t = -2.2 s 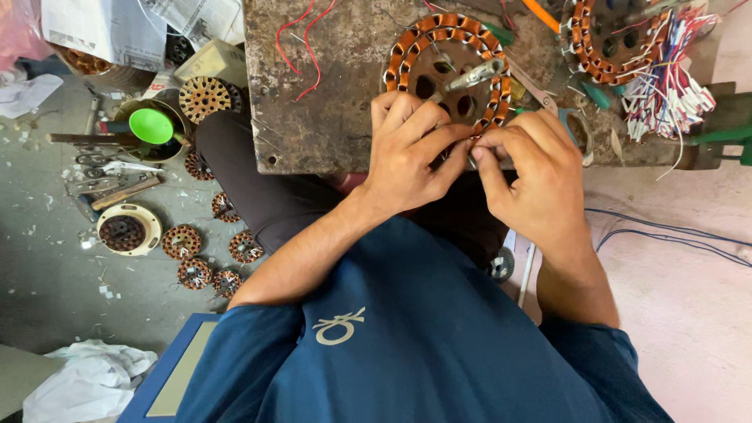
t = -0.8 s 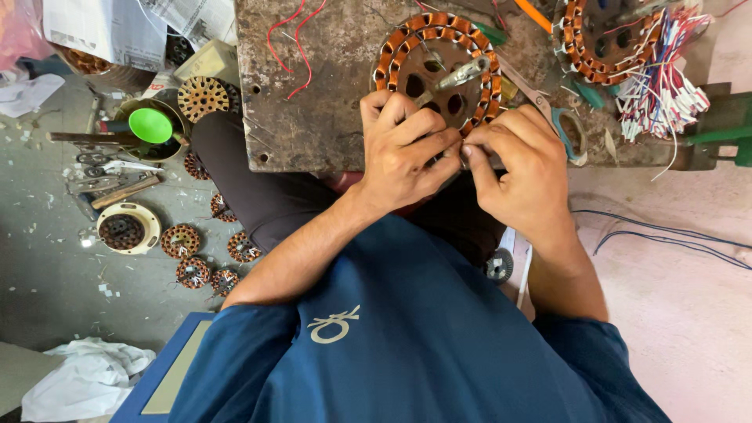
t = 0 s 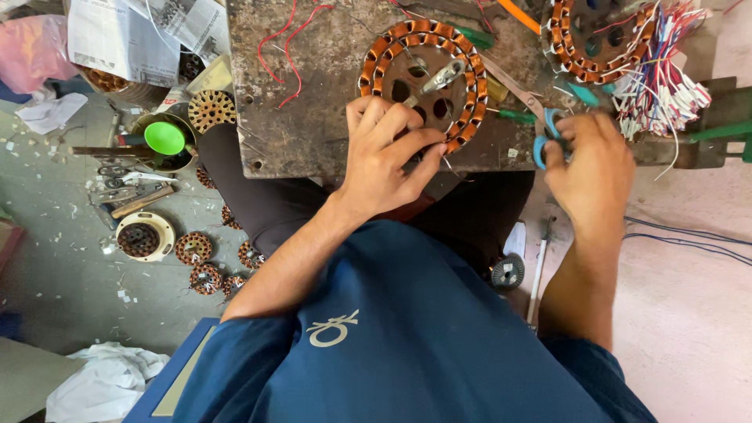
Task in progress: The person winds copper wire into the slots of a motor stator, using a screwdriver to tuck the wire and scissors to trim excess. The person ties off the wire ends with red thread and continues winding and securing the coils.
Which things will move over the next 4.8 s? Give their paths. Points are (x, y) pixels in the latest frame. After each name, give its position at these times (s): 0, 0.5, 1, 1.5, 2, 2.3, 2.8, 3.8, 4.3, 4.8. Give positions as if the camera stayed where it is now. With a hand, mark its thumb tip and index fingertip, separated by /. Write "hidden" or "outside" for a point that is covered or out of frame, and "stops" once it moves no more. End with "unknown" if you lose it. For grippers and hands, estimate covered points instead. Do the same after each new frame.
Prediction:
blue-handled scissors: (536, 108) (556, 133) (487, 210) (485, 206) (486, 205) (506, 183) (563, 124) (557, 138) (552, 149) (552, 149)
copper-wound motor stator with shaft: (423, 86) (441, 86) (444, 91) (443, 93) (440, 93) (441, 96) (443, 91) (414, 97) stops
right hand: (546, 141)/(557, 127) (549, 180)/(561, 153) (524, 246)/(482, 250) (520, 237)/(484, 249) (523, 228)/(489, 248) (524, 229)/(495, 226) (547, 155)/(545, 141) (441, 143)/(441, 128) (445, 136)/(449, 125) (439, 137)/(441, 127)

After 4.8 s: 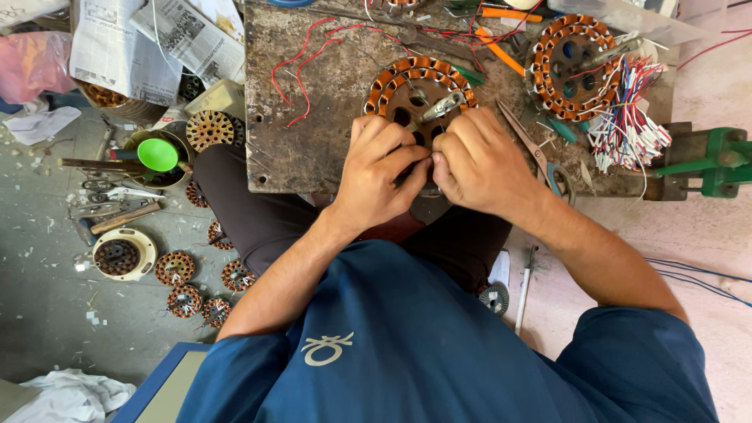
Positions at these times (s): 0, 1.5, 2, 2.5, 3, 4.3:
copper-wound motor stator with shaft: (421, 115) (437, 126) stops
short red wire: (298, 74) (298, 74) (302, 85) (437, 246) (524, 388) (515, 293)
left hand: (427, 162)/(425, 155) (376, 143)/(365, 112) (304, 132)/(298, 128) (406, 262)/(401, 249) (439, 225)/(436, 203) (508, 249)/(515, 205)
right hand: (436, 154)/(439, 145) (463, 197)/(474, 182) (507, 210)/(524, 208) (424, 249)/(425, 249) (587, 288)/(575, 304) (536, 299)/(538, 304)

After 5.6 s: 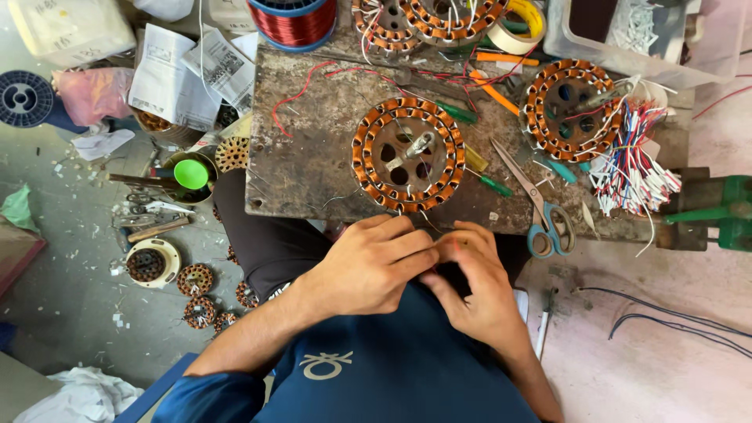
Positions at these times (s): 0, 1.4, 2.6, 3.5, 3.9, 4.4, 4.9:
copper-wound motor stator with shaft: (408, 154) (408, 154) (410, 145) (414, 145) (419, 146) stops
short red wire: hidden (330, 195) (408, 192) (429, 187) (438, 184) (431, 181) hidden
left hand: (407, 278)/(432, 254) (423, 213)/(427, 200) (422, 200)/(423, 189) (425, 197)/(429, 184) stops
right hand: (425, 272)/(436, 254) (439, 210)/(438, 202) (436, 181)/(447, 183) (442, 177)/(454, 176) (458, 180)/(473, 172) (424, 221)/(410, 205) (428, 219)/(415, 211)

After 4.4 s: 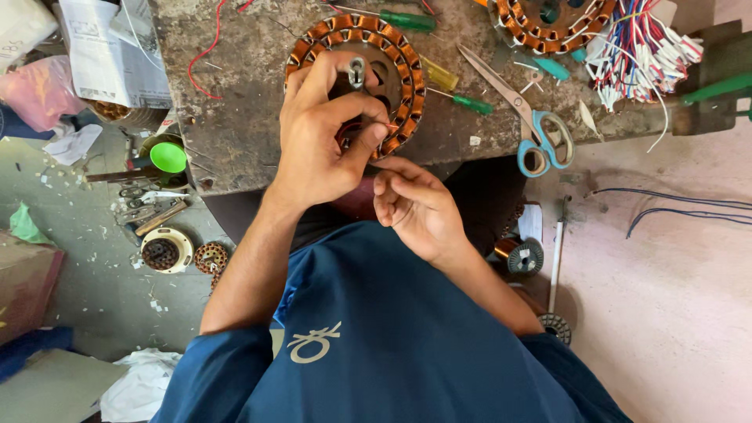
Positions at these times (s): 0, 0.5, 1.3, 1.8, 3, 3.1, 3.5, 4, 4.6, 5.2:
short red wire: (387, 126) hidden hidden hidden hidden hidden hidden hidden hidden (378, 111)
left hand: (382, 138)/(380, 123) (381, 144)/(379, 130) (379, 129)/(376, 119) (374, 120)/(372, 108) (376, 122)/(371, 108) (378, 124)/(374, 109) (377, 135)/(375, 115) (382, 146)/(378, 130) (383, 149)/(380, 134) (375, 113)/(374, 103)
right hand: (395, 172)/(375, 156) (400, 168)/(382, 162) (417, 176)/(385, 153) (394, 187)/(409, 149) (384, 165)/(385, 144) (390, 160)/(396, 143) (401, 133)/(390, 119) (397, 122)/(398, 114) (389, 123)/(396, 117) (425, 150)/(421, 128)

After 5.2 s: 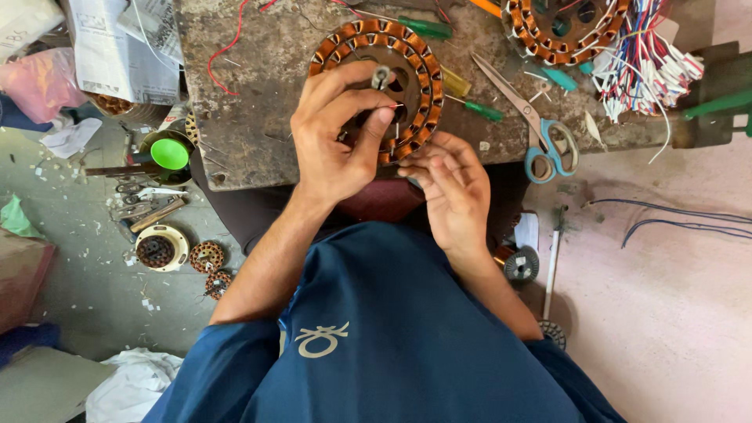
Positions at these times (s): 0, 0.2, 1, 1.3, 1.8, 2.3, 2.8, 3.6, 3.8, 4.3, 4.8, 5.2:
short red wire: (394, 108) (390, 110) (400, 107) (407, 122) (391, 156) (389, 155) (387, 153) (362, 167) (375, 158) (374, 155) (376, 150) (375, 149)
left hand: (390, 111)/(390, 100) (388, 113)/(388, 106) (393, 114)/(393, 105) (394, 131)/(396, 117) (389, 136)/(397, 124) (383, 139)/(393, 120) (387, 136)/(388, 121) (384, 152)/(384, 126) (391, 136)/(391, 118) (379, 132)/(394, 116) (376, 134)/(378, 129) (376, 131)/(379, 127)
right hand: (437, 149)/(433, 127) (423, 155)/(407, 146) (419, 168)/(405, 150) (423, 166)/(414, 157) (424, 156)/(416, 160) (422, 164)/(417, 170) (430, 162)/(417, 161) (396, 158)/(405, 152) (396, 154)/(405, 148) (392, 149)/(401, 140) (394, 146)/(403, 136) (406, 182)/(392, 168)

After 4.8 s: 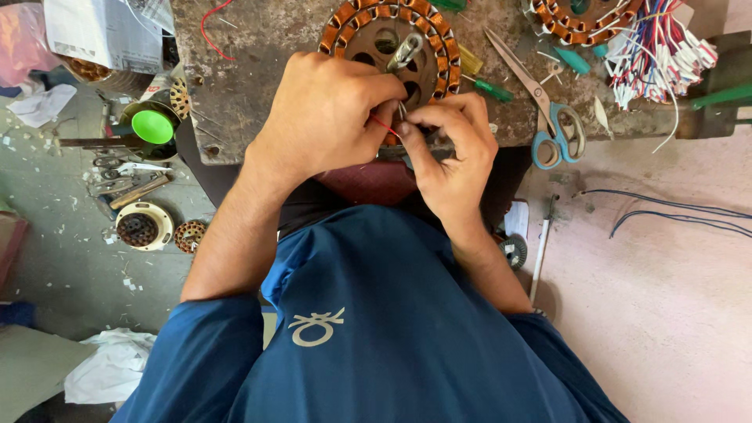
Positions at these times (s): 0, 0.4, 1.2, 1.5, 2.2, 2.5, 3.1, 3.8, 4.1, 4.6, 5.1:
copper-wound motor stator with shaft: (389, 63) (388, 66) (391, 67) (391, 67) (395, 61) (367, 65) stops
short red wire: (385, 127) (384, 125) (385, 126) (386, 127) (331, 134) (330, 123) (390, 103) (243, 140) (251, 176) hidden hidden
left hand: (386, 109)/(388, 103) (386, 106)/(389, 102) (391, 107)/(392, 102) (393, 106)/(392, 102) (375, 115)/(363, 103) (335, 132)/(334, 111) (385, 110)/(388, 98) (393, 164)/(400, 156) (395, 167)/(394, 158) (388, 128)/(385, 119) (402, 133)/(401, 121)
right hand: (403, 124)/(414, 113) (413, 163)/(397, 148) (435, 155)/(420, 156) (435, 153)/(421, 156) (434, 153)/(432, 139) (428, 117)/(409, 101) (425, 121)/(417, 116) (416, 148)/(420, 144) (415, 152)/(416, 149) (427, 131)/(425, 129) (419, 138)/(415, 133)

